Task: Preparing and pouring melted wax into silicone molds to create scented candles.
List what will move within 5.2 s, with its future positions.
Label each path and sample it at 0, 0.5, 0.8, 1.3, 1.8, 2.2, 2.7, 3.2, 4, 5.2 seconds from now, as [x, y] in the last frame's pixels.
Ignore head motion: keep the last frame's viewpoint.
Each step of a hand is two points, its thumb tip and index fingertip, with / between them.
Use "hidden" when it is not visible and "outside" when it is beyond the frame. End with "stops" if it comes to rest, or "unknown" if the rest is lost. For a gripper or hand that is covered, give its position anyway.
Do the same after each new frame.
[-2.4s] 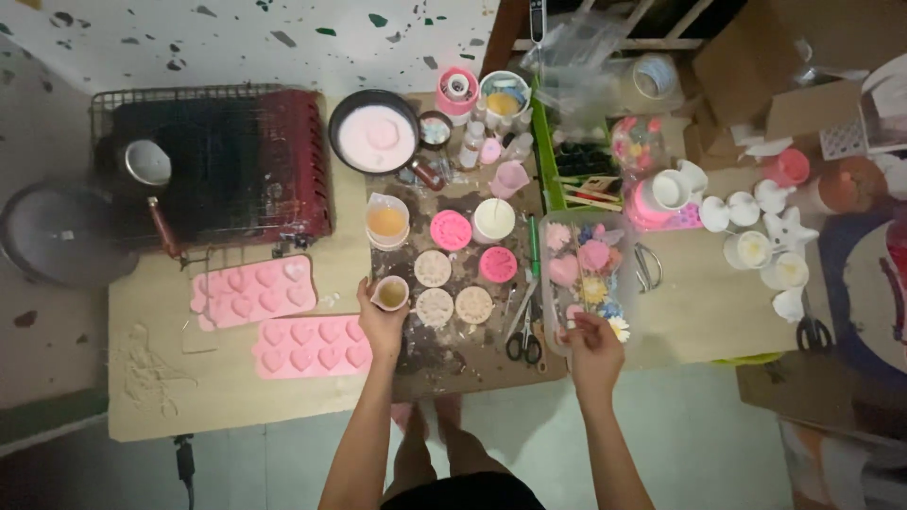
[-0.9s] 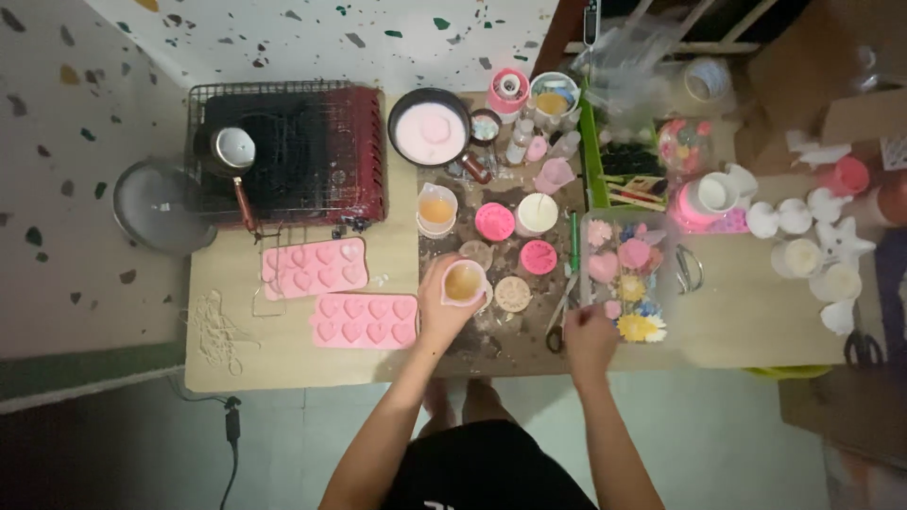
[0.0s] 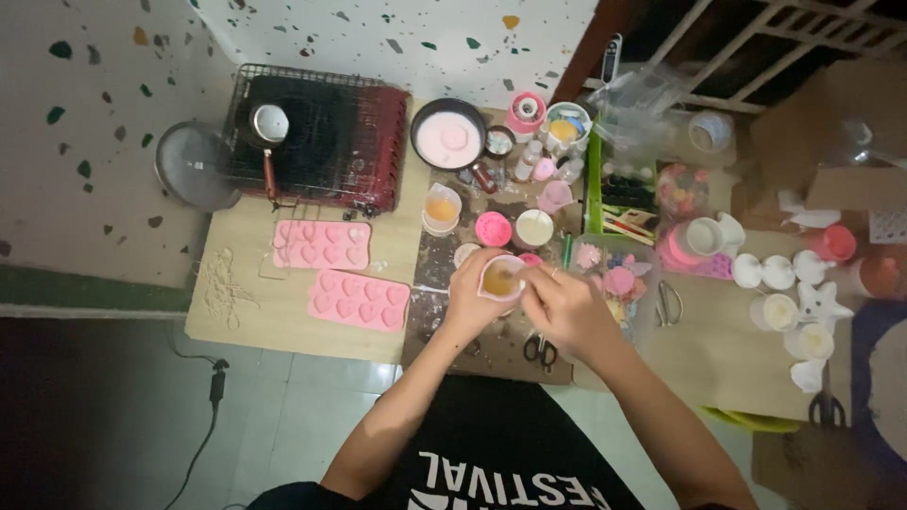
small pink measuring cup: [500, 278] [481, 272] [477, 270] [471, 268] [471, 265] [471, 265] [451, 262] [396, 262] [384, 258] [385, 265]
thin metal stirring spoon: [514, 282] [482, 278] [479, 271] [475, 264] [473, 265] [474, 260] [453, 270] [447, 202] stops
left hand: [520, 290]/[504, 255] [498, 279]/[481, 246] [494, 280]/[476, 245] [492, 279]/[472, 244] [489, 278]/[470, 242] [491, 275]/[470, 242] [465, 276]/[444, 243] [414, 267]/[389, 244] [403, 263]/[379, 239] [405, 268]/[381, 246]
right hand: [526, 288]/[521, 275] [496, 289]/[492, 276] [489, 282]/[483, 270] [489, 275]/[483, 262] [486, 275]/[481, 266] [487, 268]/[482, 256] [481, 280]/[468, 269] [458, 197]/[455, 190] [434, 210]/[432, 205] [444, 208]/[444, 207]

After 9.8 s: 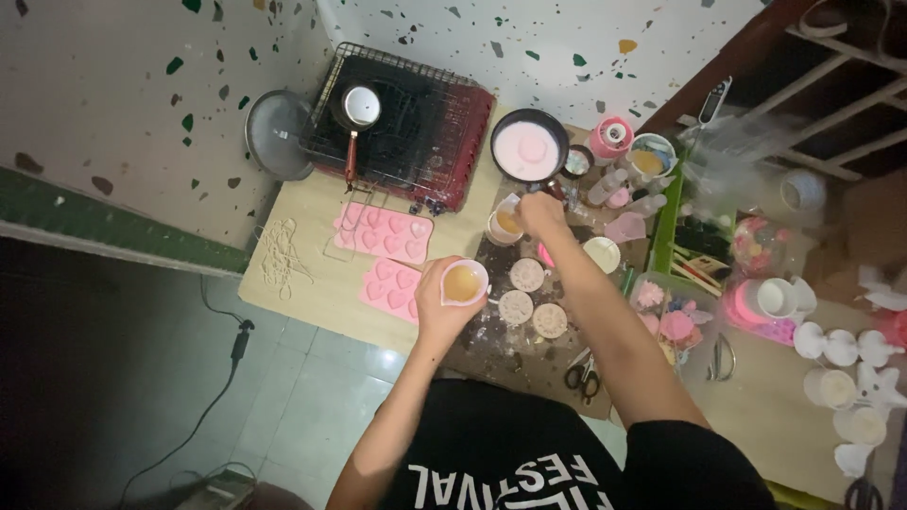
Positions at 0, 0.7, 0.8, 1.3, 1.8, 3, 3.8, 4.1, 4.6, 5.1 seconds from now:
small pink measuring cup: [463, 282] [462, 283] [462, 281] [463, 285] [463, 283] [529, 288] [541, 296] [546, 297] [529, 294] [491, 273]
thin metal stirring spoon: [516, 213] [515, 213] [511, 219] [509, 214] [510, 219] [528, 301] [546, 298] [555, 302] [545, 340] [589, 355]
left hand: [481, 290]/[462, 263] [481, 290]/[460, 263] [479, 288]/[458, 261] [483, 293]/[463, 266] [483, 293]/[463, 265] [543, 302]/[532, 266] [558, 303]/[548, 272] [560, 310]/[553, 275] [535, 308]/[534, 278] [506, 282]/[490, 265]
right hand: [514, 217]/[520, 214] [517, 216]/[519, 213] [512, 216]/[514, 214] [511, 211]/[512, 208] [515, 223]/[512, 217] [550, 320]/[548, 303] [562, 324]/[562, 307] [568, 328]/[569, 311] [580, 375]/[571, 352] [594, 366]/[601, 353]

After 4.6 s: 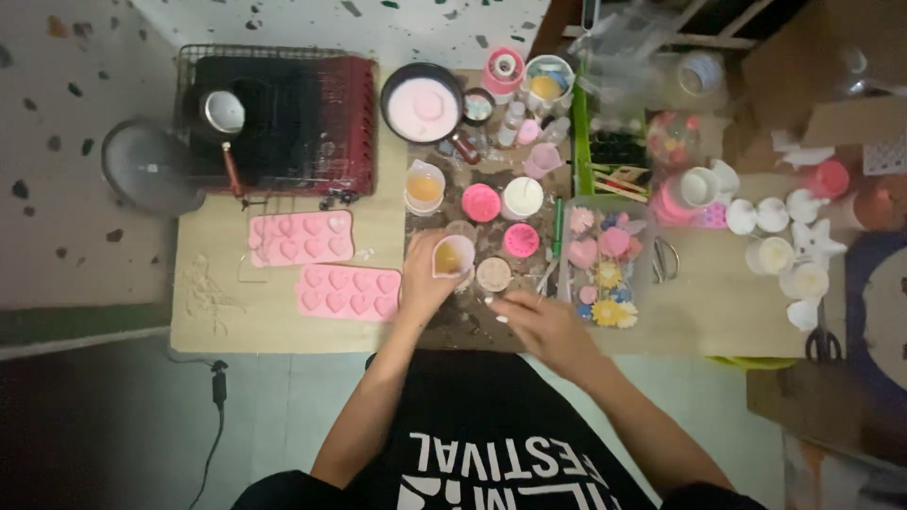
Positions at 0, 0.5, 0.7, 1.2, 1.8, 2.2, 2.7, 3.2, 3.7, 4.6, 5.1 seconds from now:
small pink measuring cup: [452, 256] [420, 244] stops
thin metal stirring spoon: [482, 296] [540, 293] [520, 293] stops
small orange dye bottle: hidden hidden hidden hidden hidden hidden [623, 149] [593, 181] [505, 263] [476, 292] [395, 247]
black dye bottle cap: hidden hidden hidden hidden hidden hidden [639, 148] [614, 175] [522, 257] [496, 284] [525, 261]
left hand: [462, 268]/[450, 239] [438, 248]/[416, 235] [440, 243]/[415, 233] [435, 273]/[401, 256] [398, 314]/[377, 300] [393, 317]/[372, 304] [392, 324]/[372, 310] [409, 308]/[396, 294] [502, 272]/[503, 254] [480, 300]/[479, 286] [401, 245]/[400, 246]
right hand: [514, 322]/[497, 304] [545, 301]/[548, 285] [529, 309]/[537, 293] [654, 163]/[656, 162] [617, 144]/[630, 144] [631, 137]/[637, 135] [636, 143]/[645, 144] [616, 174]/[617, 180] [527, 246]/[528, 263] [499, 279]/[498, 284] [524, 265]/[523, 256]

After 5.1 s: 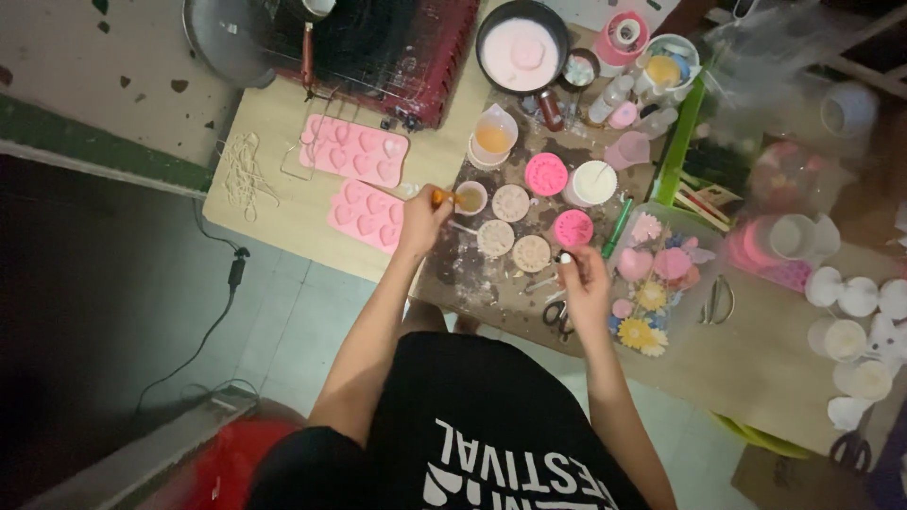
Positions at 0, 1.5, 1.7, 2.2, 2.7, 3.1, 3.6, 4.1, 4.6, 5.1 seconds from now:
small orange dye bottle: [442, 197] [458, 189] [459, 190] [458, 191] [456, 189] [461, 190] [506, 208] [562, 229] [723, 179] hidden
black dye bottle cap: [570, 256] [580, 270] [580, 270] [573, 262] [560, 251] [535, 232] [529, 207] [583, 235] [742, 187] hidden
left hand: [449, 197]/[447, 198] [469, 195]/[455, 189] [470, 194]/[457, 190] [469, 196]/[455, 194] [468, 193]/[454, 192] [455, 184]/[455, 191] [491, 202]/[495, 210] [547, 224]/[550, 230] [490, 257]/[488, 254] [471, 242]/[453, 198]
right hand: [567, 260]/[569, 251] [581, 275]/[583, 268] [580, 275]/[583, 267] [571, 268]/[577, 261] [558, 257]/[563, 247] [533, 242]/[541, 225] [537, 220]/[538, 198] [588, 246]/[587, 229] [739, 183]/[747, 182] [725, 175]/[743, 177]

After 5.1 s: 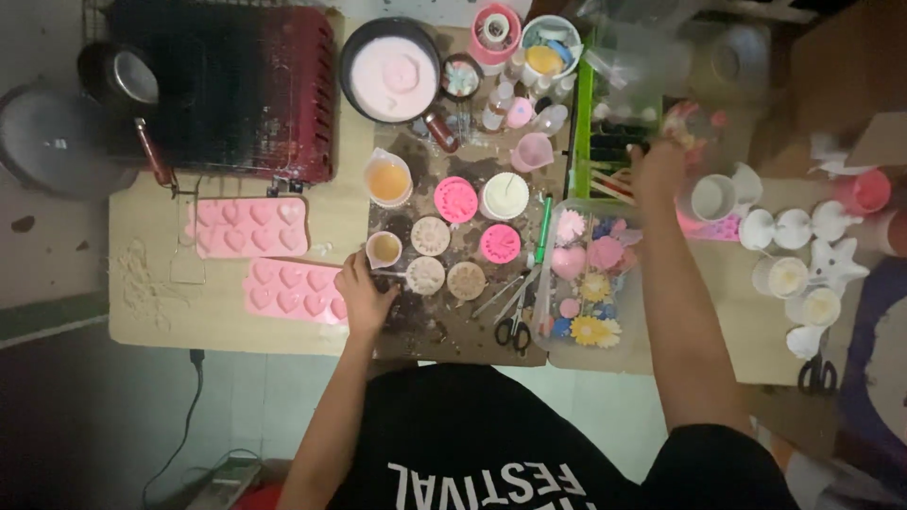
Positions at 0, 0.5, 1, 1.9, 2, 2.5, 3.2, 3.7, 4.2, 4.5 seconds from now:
small pink measuring cup: [383, 249] [377, 256] [369, 258] [386, 321] [397, 328] [414, 339] [419, 339] [419, 342] [413, 344] [408, 354]
thin metal stirring spoon: [497, 296] [497, 296] [480, 316] [511, 335] [490, 367] [431, 345] [429, 357] [420, 359] [419, 370] [427, 383]
left hand: [394, 286]/[360, 249] [392, 280]/[364, 248] [386, 269]/[362, 246] [414, 315]/[385, 283] [423, 320]/[391, 288] [437, 334]/[408, 298] [445, 335]/[413, 299] [447, 340]/[420, 300] [441, 338]/[412, 301] [438, 340]/[406, 310]
right hand: [630, 148]/[648, 144] [624, 167]/[646, 138] [489, 312]/[473, 298] [550, 364]/[549, 352] [540, 391]/[537, 385] [449, 372]/[439, 359] [442, 378]/[431, 361] [439, 382]/[426, 363] [444, 405]/[432, 391] [457, 442]/[434, 421]

